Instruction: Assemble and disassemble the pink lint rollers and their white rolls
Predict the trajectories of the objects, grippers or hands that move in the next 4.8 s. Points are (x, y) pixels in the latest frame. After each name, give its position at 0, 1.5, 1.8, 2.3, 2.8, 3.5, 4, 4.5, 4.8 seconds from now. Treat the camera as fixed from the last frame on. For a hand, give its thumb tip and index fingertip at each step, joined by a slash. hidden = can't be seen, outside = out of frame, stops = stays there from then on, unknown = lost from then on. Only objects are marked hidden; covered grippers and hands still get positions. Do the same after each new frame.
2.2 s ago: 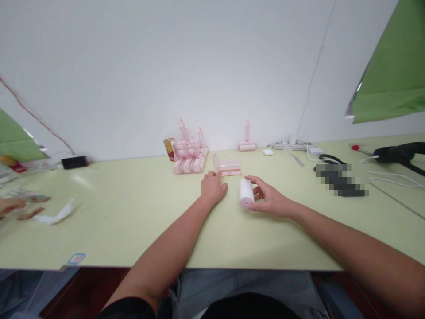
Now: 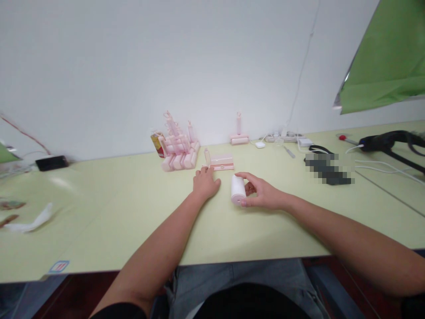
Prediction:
white lint roll: (238, 189) (239, 189) (241, 183) (244, 179) (244, 183) (242, 178) stops
pink roller housing: (222, 167) (227, 179) (228, 178) (233, 185) (231, 169) (236, 168) stops
left hand: (219, 179)/(214, 167) (222, 180)/(223, 178) (233, 178)/(231, 183) (237, 194)/(238, 190) (224, 167)/(234, 174) (233, 171)/(236, 176) stops
right hand: (242, 205)/(237, 175) (242, 203)/(236, 175) (243, 197)/(241, 168) (250, 198)/(246, 163) (256, 177)/(238, 171) (253, 172)/(236, 178) (253, 169)/(236, 177) (256, 169)/(239, 172) (255, 168)/(239, 175)

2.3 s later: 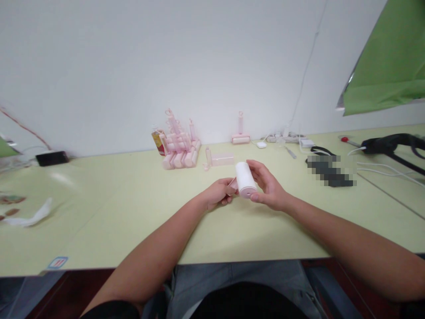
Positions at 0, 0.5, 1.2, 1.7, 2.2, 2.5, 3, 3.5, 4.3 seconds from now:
pink roller housing: (233, 185) (231, 169) (236, 168) (237, 169) (237, 168) (236, 168) (237, 171) (238, 171) (240, 171)
left hand: (238, 194)/(239, 190) (225, 167)/(235, 173) (234, 171)/(236, 176) (233, 172)/(237, 175) (233, 172)/(237, 174) (232, 172)/(236, 176) (234, 174)/(238, 182) (237, 178)/(241, 182) (235, 173)/(243, 178)
right hand: (251, 199)/(248, 163) (258, 177)/(239, 171) (254, 172)/(237, 178) (254, 169)/(237, 177) (257, 169)/(240, 172) (256, 168)/(240, 175) (256, 167)/(248, 169) (249, 176)/(252, 163) (250, 181)/(251, 161)

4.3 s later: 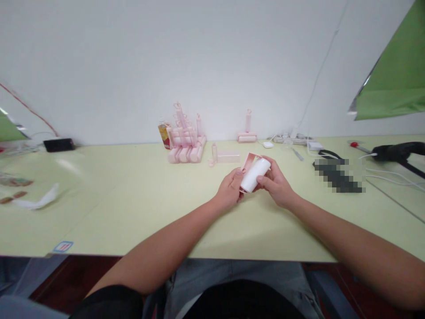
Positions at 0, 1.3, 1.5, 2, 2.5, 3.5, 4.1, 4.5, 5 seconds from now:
white lint roll: (255, 175) (253, 194) (254, 195) (257, 193) (257, 191) (250, 184) stops
pink roller housing: (248, 168) (245, 192) (244, 194) (249, 195) (252, 193) (247, 195) stops
left hand: (243, 170)/(249, 176) (253, 188)/(255, 171) (253, 189)/(258, 177) (256, 188)/(258, 175) (261, 200)/(261, 175) (242, 175)/(245, 172) (240, 172)/(243, 178) (239, 171)/(243, 176) (240, 174)/(243, 173)
right hand: (258, 179)/(260, 159) (256, 175)/(239, 191) (255, 174)/(238, 193) (256, 173)/(246, 180) (252, 181)/(253, 193) (249, 193)/(241, 172) stops

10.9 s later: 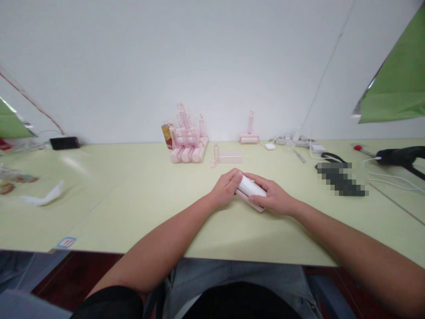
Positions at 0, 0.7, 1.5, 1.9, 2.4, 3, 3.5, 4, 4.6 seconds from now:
white lint roll: (252, 188) (254, 182) (254, 181) (268, 167) (286, 158) (290, 155) (264, 169) (257, 177) (259, 178)
pink roller housing: (248, 198) (249, 190) (249, 189) (261, 170) (278, 159) (281, 156) (259, 175) (254, 184) (255, 183)
left hand: (242, 175)/(244, 182) (238, 170)/(239, 173) (213, 166)/(213, 157) (217, 170)/(213, 158) (222, 173)/(218, 160) (201, 157)/(199, 153) (192, 155)/(194, 155) (207, 161)/(204, 158) (213, 154)/(209, 150)
right hand: (251, 199)/(243, 174) (253, 191)/(247, 172) (253, 190)/(249, 172) (269, 166)/(262, 166) (288, 157)/(279, 156) (285, 157)/(286, 154) (262, 174)/(261, 168) (257, 182)/(253, 174) (257, 180)/(254, 173)

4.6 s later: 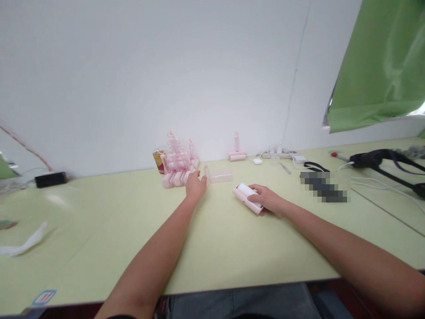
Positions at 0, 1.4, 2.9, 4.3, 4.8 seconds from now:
white lint roll: (250, 196) (257, 190) (252, 196) stops
pink roller housing: (247, 201) (250, 193) (247, 203) stops
pink roller handle: (207, 175) (236, 200) (238, 207) stops
left hand: (205, 176)/(201, 173) (241, 202)/(238, 204) (244, 211)/(238, 210) stops

